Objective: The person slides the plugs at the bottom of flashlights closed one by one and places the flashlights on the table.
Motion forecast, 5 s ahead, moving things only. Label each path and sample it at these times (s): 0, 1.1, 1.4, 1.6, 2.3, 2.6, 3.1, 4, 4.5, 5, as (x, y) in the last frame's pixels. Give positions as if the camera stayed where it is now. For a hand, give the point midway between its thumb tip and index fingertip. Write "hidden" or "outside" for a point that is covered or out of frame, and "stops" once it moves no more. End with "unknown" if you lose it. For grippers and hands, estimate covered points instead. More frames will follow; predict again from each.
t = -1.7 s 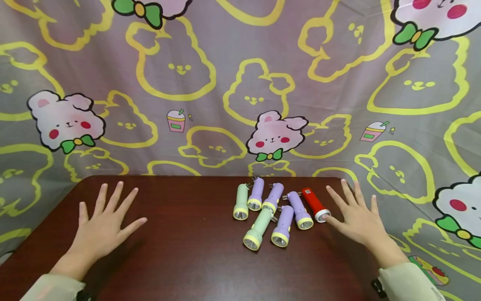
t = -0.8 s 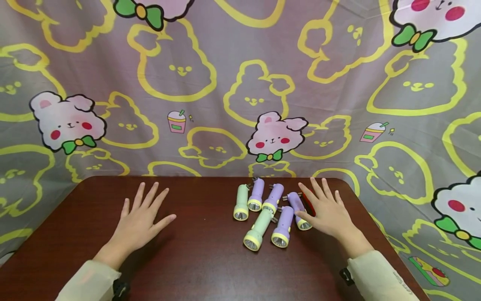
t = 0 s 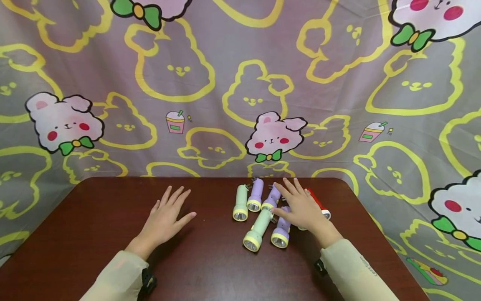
left hand: (192, 202) (222, 196) (226, 196) (229, 196) (240, 200) stops
right hand: (273, 197) (247, 193) (245, 192) (245, 192) (244, 192) (244, 192) (244, 192) (241, 193) (240, 187) (241, 186)

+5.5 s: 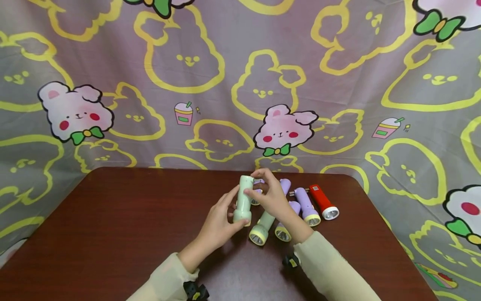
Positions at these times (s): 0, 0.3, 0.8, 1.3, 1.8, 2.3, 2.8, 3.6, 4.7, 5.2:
light green flashlight: (244, 201) (245, 202) (243, 207) (241, 211) (241, 212) (238, 215) (237, 215) (237, 217) (236, 221) (231, 222)
left hand: (243, 203) (242, 201) (240, 203) (240, 207) (240, 208) (237, 210) (236, 210) (236, 211) (234, 214) (229, 215)
right hand: (248, 184) (250, 186) (248, 190) (247, 194) (245, 195) (243, 198) (243, 198) (241, 200) (237, 202) (233, 203)

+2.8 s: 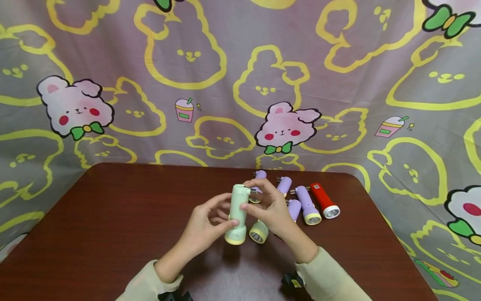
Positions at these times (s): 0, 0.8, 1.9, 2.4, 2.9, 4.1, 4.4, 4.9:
light green flashlight: (238, 214) (237, 216) (237, 219) (231, 220) (219, 223) (191, 226) (182, 225) (170, 226)
left hand: (237, 209) (236, 210) (235, 212) (230, 213) (217, 217) (189, 221) (181, 220) (170, 219)
right hand: (243, 196) (242, 198) (238, 201) (234, 202) (220, 205) (193, 209) (185, 208) (174, 207)

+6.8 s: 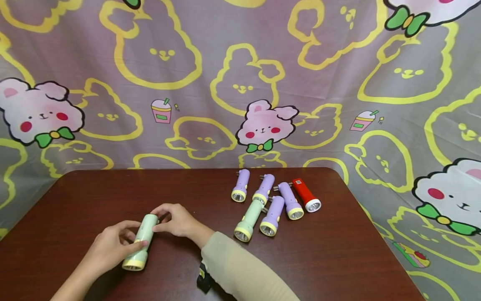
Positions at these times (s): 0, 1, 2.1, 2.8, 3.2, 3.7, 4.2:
right hand: (150, 224) (149, 225) (165, 215) (177, 208) (184, 207) (200, 206) (224, 204)

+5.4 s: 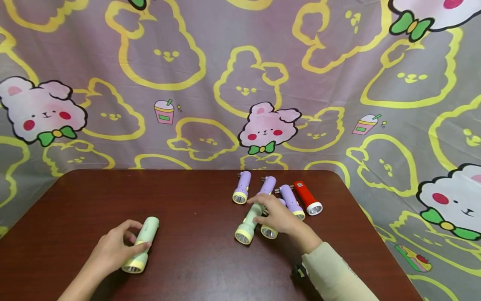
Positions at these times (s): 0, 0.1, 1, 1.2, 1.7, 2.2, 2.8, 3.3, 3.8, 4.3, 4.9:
light green flashlight: (250, 223) (250, 223) (247, 230) (246, 231) (245, 233) (243, 233) (240, 231) (238, 234) (234, 238) (227, 242) (223, 244)
left hand: (146, 235) (146, 235) (145, 235) (146, 235) (146, 236) (146, 236) (143, 229) (149, 225) (189, 227) (213, 232) (221, 237)
right hand: (250, 212) (249, 213) (248, 216) (249, 218) (250, 222) (250, 222) (247, 221) (245, 223) (240, 226) (233, 229) (228, 230)

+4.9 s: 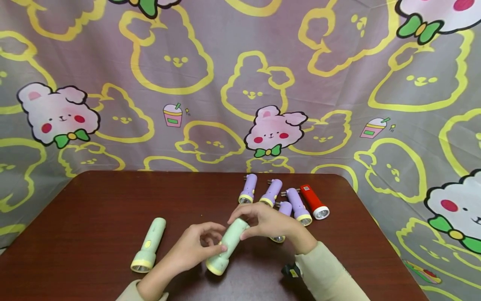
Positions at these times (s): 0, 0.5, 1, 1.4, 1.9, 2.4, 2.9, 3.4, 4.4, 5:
light green flashlight: (228, 246) (226, 247) (224, 243) (223, 237) (222, 235) (224, 236) stops
right hand: (233, 232) (229, 233) (226, 226) (228, 217) (228, 216) (228, 218) (226, 218) (227, 219) stops

